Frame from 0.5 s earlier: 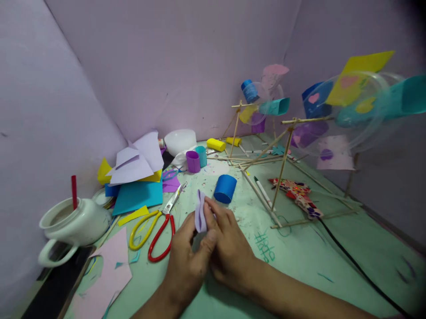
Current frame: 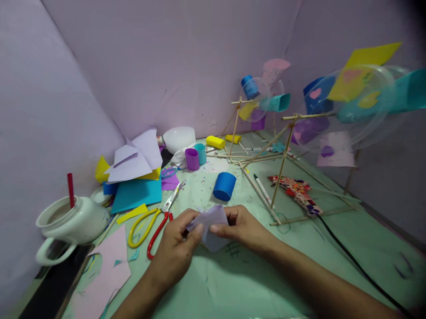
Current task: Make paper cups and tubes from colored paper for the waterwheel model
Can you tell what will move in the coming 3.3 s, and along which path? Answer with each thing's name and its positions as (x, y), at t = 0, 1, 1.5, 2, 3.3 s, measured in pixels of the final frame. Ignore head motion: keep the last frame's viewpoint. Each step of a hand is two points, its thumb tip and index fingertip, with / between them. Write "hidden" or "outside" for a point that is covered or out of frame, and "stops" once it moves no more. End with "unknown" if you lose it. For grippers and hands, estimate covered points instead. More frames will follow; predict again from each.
lavender paper tube: (211, 227) (217, 216) (223, 207) (229, 198) (230, 203)
red and yellow scissors: (160, 215) (163, 215) (155, 212) (182, 219) (183, 223)
left hand: (208, 225)/(208, 232) (153, 232)/(158, 208) (170, 206)/(168, 198) (174, 228)/(186, 202) (179, 223)/(189, 201)
right hand: (211, 229)/(207, 227) (216, 212)/(212, 213) (222, 203)/(218, 203) (227, 198)/(223, 198) (227, 206)/(224, 206)

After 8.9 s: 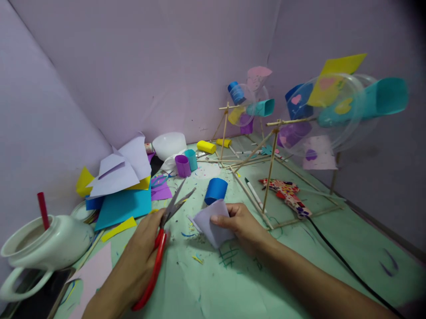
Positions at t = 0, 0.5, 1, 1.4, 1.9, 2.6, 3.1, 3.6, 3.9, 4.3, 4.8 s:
lavender paper tube: (213, 223) (204, 244) (200, 224) (191, 226) (210, 233) (218, 214) (219, 215) (221, 215) (221, 216) (221, 221) (218, 220)
red and yellow scissors: (160, 233) (164, 238) (175, 238) (161, 239) (172, 243) (172, 242) (172, 244) (170, 245) (169, 245) (169, 247) (153, 230)
left hand: (168, 229)/(171, 211) (189, 232)/(178, 223) (201, 239)/(184, 221) (179, 231)/(176, 225) (185, 234)/(186, 226) (167, 243)/(181, 222) (168, 244)/(182, 227) (165, 246)/(179, 235) (162, 244)/(176, 236) (164, 247)/(178, 237) (152, 229)/(158, 226)
right hand: (211, 219)/(209, 218) (202, 236)/(196, 236) (212, 231)/(197, 218) (202, 250)/(188, 229) (203, 239)/(207, 237) (210, 223)/(204, 218) (211, 227)/(210, 228) (212, 228)/(209, 226) (213, 229)/(210, 227) (211, 228)/(211, 227) (212, 221)/(211, 220)

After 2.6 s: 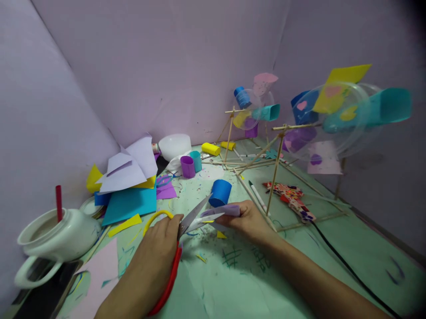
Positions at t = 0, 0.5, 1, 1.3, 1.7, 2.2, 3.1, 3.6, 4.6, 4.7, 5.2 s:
lavender paper tube: (223, 214) (224, 215) (226, 215) (226, 216) (226, 220) (223, 219) (213, 214) (210, 216) (209, 220) (210, 220) (207, 242)
red and yellow scissors: (177, 239) (177, 241) (175, 243) (174, 243) (174, 244) (158, 227) (150, 224) stops
left hand: (173, 240)/(186, 221) (173, 240)/(187, 226) (171, 242)/(184, 233) (167, 241)/(181, 234) (170, 244)/(183, 235) (158, 225)/(163, 224) (215, 219)/(214, 224) (209, 224)/(213, 223) (206, 229)/(209, 228) (207, 231)/(211, 224) (211, 251)/(220, 226)
right hand: (215, 222)/(209, 217) (216, 226)/(215, 227) (217, 227)/(214, 225) (218, 228)/(215, 227) (216, 227)/(215, 226) (217, 220)/(216, 219) (223, 208)/(212, 200) (221, 215)/(220, 211) (219, 215)/(218, 215) (221, 212)/(221, 213) (217, 228)/(219, 231)

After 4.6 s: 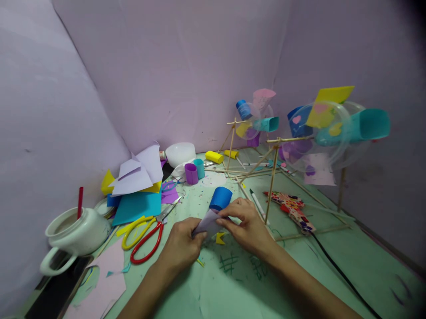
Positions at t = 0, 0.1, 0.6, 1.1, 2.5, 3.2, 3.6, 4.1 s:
lavender paper tube: (208, 224) (209, 224) (205, 244) (208, 241) (205, 232) (219, 219) (217, 225) (201, 213)
left hand: (205, 233)/(208, 232) (206, 234)/(210, 229) (206, 251)/(218, 230) (211, 262)/(222, 236) (203, 242)/(206, 232) (216, 234)/(213, 228) (212, 231)/(211, 239) (201, 218)/(199, 222)
right hand: (217, 220)/(216, 220) (220, 217)/(220, 218) (214, 231)/(216, 235) (212, 262)/(208, 259) (212, 237)/(209, 238) (211, 226)/(214, 223) (213, 219)/(218, 226) (209, 227)/(206, 219)

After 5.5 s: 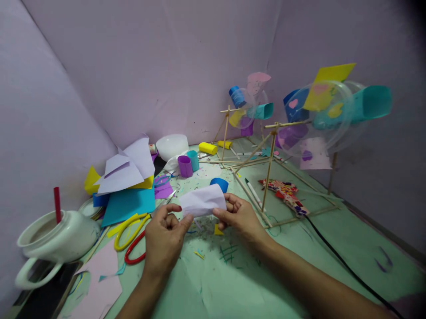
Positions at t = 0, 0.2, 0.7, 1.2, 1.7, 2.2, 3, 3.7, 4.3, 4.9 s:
lavender paper tube: (203, 201) (202, 202) (201, 203) (201, 204) (202, 199) (207, 197) (194, 203) (200, 204) (214, 238) (212, 223)
left hand: (191, 214)/(181, 210) (191, 213)/(187, 217) (190, 212)/(188, 217) (190, 212)/(186, 215) (190, 216)/(186, 209) (167, 206)/(162, 207) (189, 213)/(185, 212) (195, 216)/(192, 214) (200, 241)/(193, 252) (205, 235)/(199, 210)
right hand: (211, 211)/(213, 201) (211, 213)/(211, 203) (210, 216)/(207, 208) (212, 214)/(211, 204) (219, 208)/(222, 193) (225, 202)/(227, 188) (219, 210)/(219, 192) (215, 212)/(219, 195) (214, 231)/(207, 195) (209, 228)/(210, 213)

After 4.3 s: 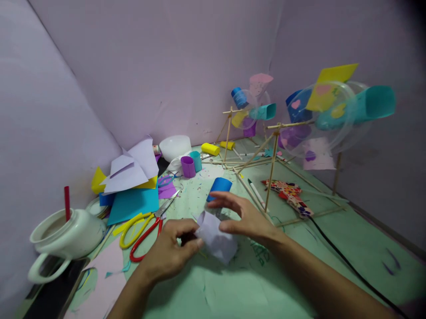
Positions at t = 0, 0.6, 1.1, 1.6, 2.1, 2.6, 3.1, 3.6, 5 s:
lavender paper tube: (217, 237) (215, 223) (212, 235) (208, 234) (206, 233) (223, 236) (231, 219) (221, 244) (219, 240)
red and yellow scissors: (152, 222) (152, 222) (152, 222) (152, 222) (152, 222) (152, 222) (152, 222) (152, 222) (141, 224)
left hand: (204, 240)/(196, 250) (208, 234)/(203, 210) (207, 225)/(205, 232) (196, 217)/(197, 227) (195, 215)/(193, 221) (220, 234)/(209, 253) (213, 263)/(208, 281) (209, 233)/(205, 242) (147, 224)/(138, 217)
right hand: (217, 230)/(210, 195) (212, 227)/(213, 213) (209, 226)/(207, 222) (206, 248)/(205, 244) (206, 233)/(200, 228) (214, 215)/(217, 217) (225, 198)/(227, 203) (208, 236)/(208, 233) (207, 233)/(212, 236)

